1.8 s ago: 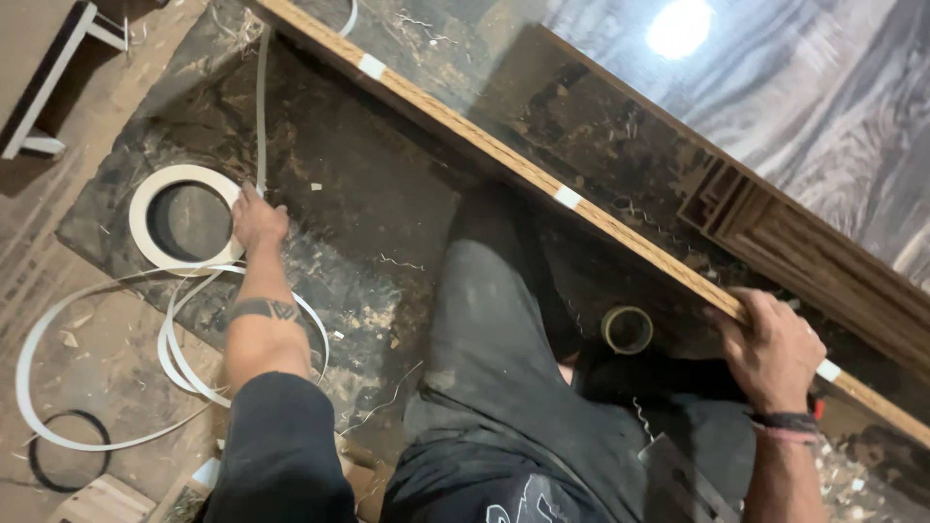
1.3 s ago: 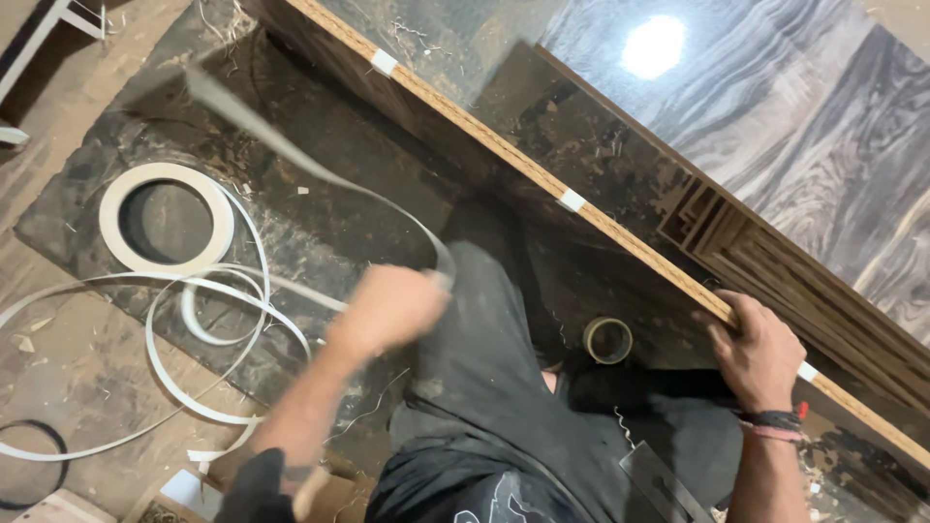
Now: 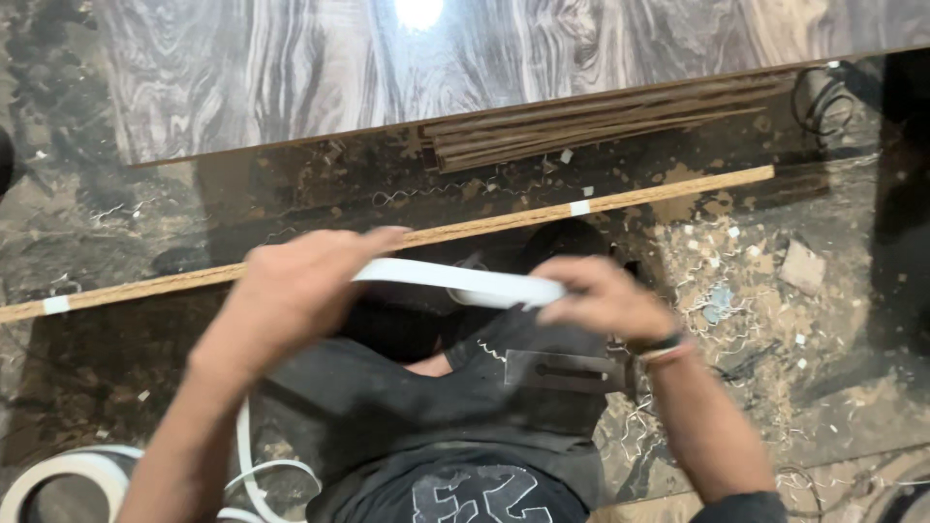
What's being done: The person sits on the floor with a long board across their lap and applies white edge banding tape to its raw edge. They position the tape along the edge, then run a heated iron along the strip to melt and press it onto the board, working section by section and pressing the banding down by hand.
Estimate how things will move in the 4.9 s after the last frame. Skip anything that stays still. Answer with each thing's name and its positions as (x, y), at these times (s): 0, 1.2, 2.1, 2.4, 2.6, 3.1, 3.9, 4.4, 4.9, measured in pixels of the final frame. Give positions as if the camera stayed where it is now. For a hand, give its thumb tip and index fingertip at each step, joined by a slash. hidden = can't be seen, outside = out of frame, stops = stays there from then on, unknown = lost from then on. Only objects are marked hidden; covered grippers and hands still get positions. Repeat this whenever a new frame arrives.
long wooden board: (400, 244) (395, 239) (330, 249) (280, 253) (307, 252) (332, 243) (333, 241) (320, 238) (313, 238)
white edge banding strip: (421, 273) (412, 232) (342, 241) (294, 249) (319, 247) (342, 239) (347, 236) (339, 231) (336, 232)
metal iron with black handle: (634, 298) (634, 298) (634, 298) (634, 298) (634, 298) (634, 298) (634, 298) (639, 302) (690, 213)
left hand: (378, 292)/(398, 242) (286, 273)/(287, 240) (181, 289)/(172, 243) (472, 232)/(481, 206) (550, 214)/(558, 207) (478, 229)/(492, 214) (555, 211)/(560, 204) (556, 205)/(555, 202) (556, 204)/(555, 201)
right hand: (540, 320)/(523, 294) (727, 189)/(735, 156) (627, 215)/(624, 196) (562, 216)/(559, 196) (570, 214)/(577, 173) (640, 227)/(655, 201) (622, 210)/(627, 194) (635, 263)/(635, 266) (711, 169)/(710, 188)

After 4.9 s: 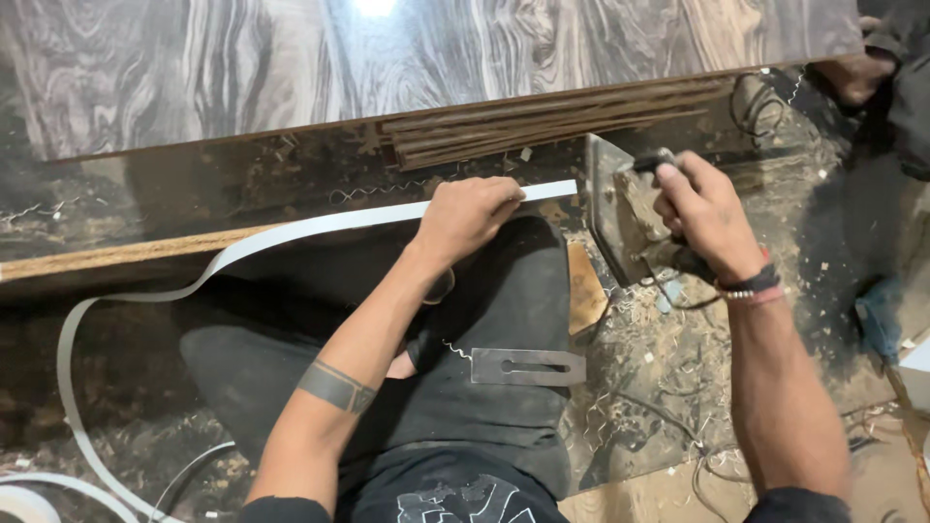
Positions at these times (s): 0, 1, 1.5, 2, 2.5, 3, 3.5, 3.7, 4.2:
long wooden board: (262, 240) (203, 246) (222, 243) (172, 249) (111, 262) (108, 260) (208, 241) (207, 241) (177, 248)
white edge banding strip: (288, 232) (246, 239) (252, 235) (216, 267) (257, 227) (259, 227) (257, 228) stops
metal iron with black handle: (642, 211) (452, 200) (594, 181) (400, 205) (311, 212) (323, 212) (557, 179) (530, 187) (319, 218)
left hand: (515, 203)/(515, 200) (369, 225)/(364, 222) (374, 224)/(365, 222) (317, 227)/(317, 227) (248, 234)/(236, 231) (247, 237)/(236, 227) stops
right hand: (661, 169)/(660, 187) (446, 147)/(475, 143) (608, 125)/(628, 132) (389, 149)/(421, 145) (282, 149)/(324, 139) (304, 162)/(340, 143) (576, 128)/(587, 133) (552, 134)/(559, 131) (298, 164)/(328, 142)

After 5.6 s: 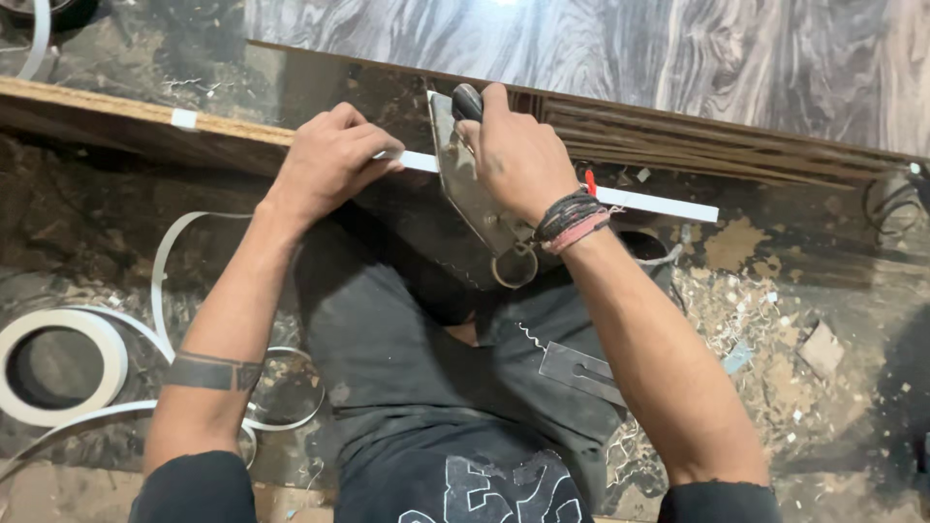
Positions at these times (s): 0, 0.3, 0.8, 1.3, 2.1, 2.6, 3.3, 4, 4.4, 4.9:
long wooden board: (349, 154) (372, 156) (425, 173) (418, 169) (358, 157) (353, 159) (396, 163) (403, 168) stops
white edge banding strip: (410, 160) (406, 161) (427, 167) (421, 165) (409, 165) (409, 165) (408, 160) (408, 164) stops
metal iron with black handle: (474, 171) (621, 198) (750, 406) (667, 332) (683, 313) stops
right hand: (465, 125)/(493, 114) (627, 156)/(653, 142) (752, 375)/(770, 376) (667, 293)/(675, 299) (418, 135)/(432, 103) (681, 184)/(675, 156) (615, 190)/(616, 139) (707, 222)/(696, 224) (702, 218)/(715, 225) (706, 215)/(710, 232)

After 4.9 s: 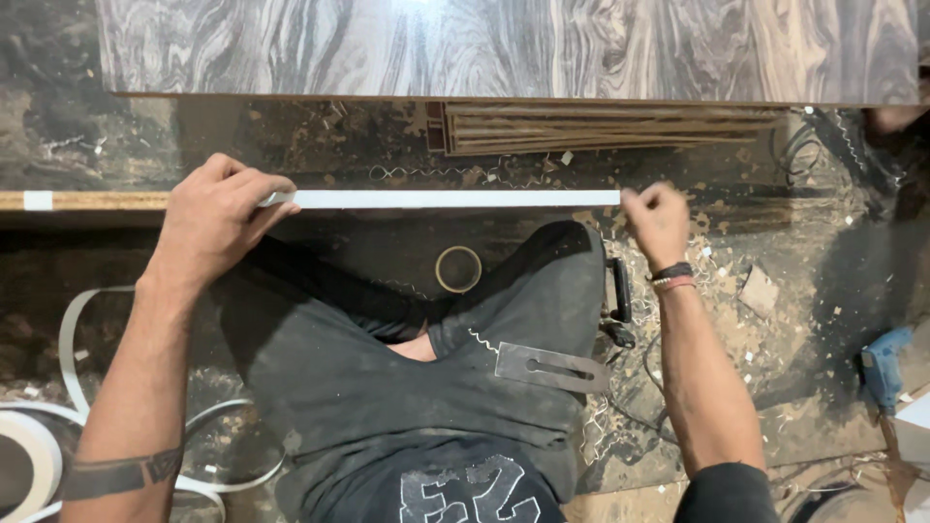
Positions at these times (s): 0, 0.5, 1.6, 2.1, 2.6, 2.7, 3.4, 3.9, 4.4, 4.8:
long wooden board: (305, 203) (247, 206) (235, 211) (279, 213) (417, 211) (420, 210) (459, 210) (459, 209) (452, 213) (449, 211)
white edge banding strip: (310, 199) (313, 201) (302, 206) (289, 206) (362, 207) (374, 206) (454, 204) (453, 203) (446, 208) (442, 206)
metal iron with black handle: (618, 295) (618, 295) (618, 295) (618, 295) (618, 295) (618, 295) (618, 295) (623, 298) (787, 250) (693, 203)
left hand: (293, 208)/(288, 189) (297, 215)/(288, 194) (291, 219)/(273, 201) (275, 214)/(259, 197) (219, 208)/(214, 190) (239, 209)/(233, 188) (568, 214)/(570, 202) (564, 211)/(566, 201) (564, 213)/(565, 205) (563, 212)/(558, 207)
right hand: (623, 192)/(630, 207) (378, 167)/(403, 164) (417, 189)/(409, 172) (455, 217)/(451, 194) (598, 217)/(608, 193) (583, 216)/(589, 194) (704, 254)/(718, 252) (617, 257)/(613, 264) (824, 199)/(799, 230) (707, 136)/(708, 157)

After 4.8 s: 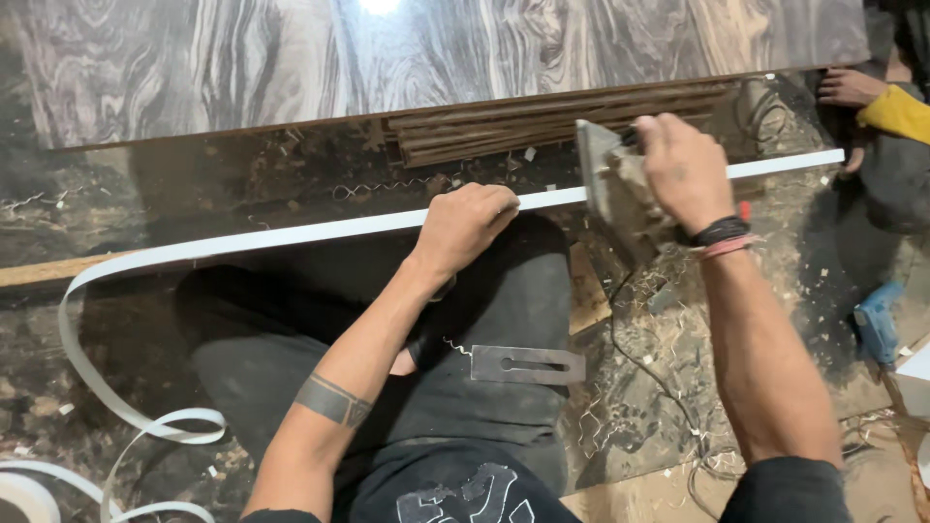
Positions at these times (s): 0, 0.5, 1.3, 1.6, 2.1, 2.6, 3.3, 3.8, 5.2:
long wooden board: (400, 225) (387, 227) (391, 226) (385, 224) (389, 222) (387, 223) (386, 225) (388, 225) (303, 237)
white edge banding strip: (392, 221) (343, 229) (331, 229) (377, 220) (381, 217) (383, 219) (378, 220) (380, 220) (288, 232)
metal iron with black handle: (628, 192) (534, 196) (561, 196) (423, 215) (640, 177) (553, 186) (607, 180) (611, 177) (314, 235)
left hand: (514, 212)/(509, 208) (448, 224)/(440, 217) (433, 224)/(425, 222) (368, 231)/(360, 227) (361, 229)/(352, 222) (362, 232)/(354, 225) (356, 234)/(347, 228) (357, 233)/(349, 225) (264, 245)/(254, 239)
right hand: (647, 119)/(653, 139) (547, 140)/(559, 140) (582, 138)/(587, 153) (418, 160)/(447, 156) (676, 120)/(677, 131) (578, 139)/(582, 149) (643, 128)/(640, 129) (651, 129)/(649, 136) (321, 182)/(346, 182)

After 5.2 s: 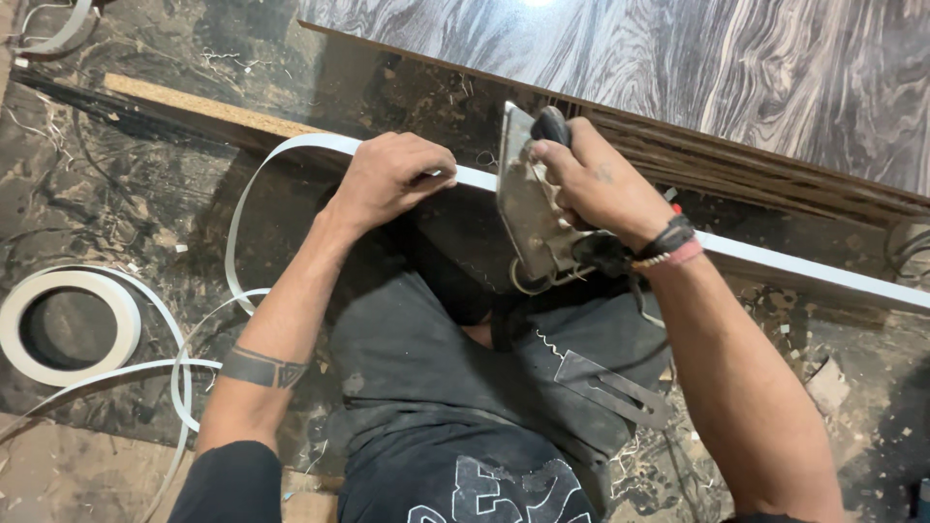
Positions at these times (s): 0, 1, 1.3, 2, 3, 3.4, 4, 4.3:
long wooden board: (487, 189) (490, 189) (484, 185) (548, 207) (570, 211) (556, 207) (544, 203) (544, 201)
white edge banding strip: (477, 179) (483, 180) (475, 176) (543, 200) (566, 205) (548, 202) (535, 198) (535, 195)
metal iron with black handle: (542, 196) (559, 196) (540, 197) (890, 316) (696, 336) stops
right hand: (539, 147)/(551, 156) (552, 145)/(565, 152) (529, 136)/(551, 145) (928, 284)/(920, 296) (867, 294)/(860, 304) (695, 186)/(705, 163) (707, 235)/(705, 192) (705, 235)/(707, 179)

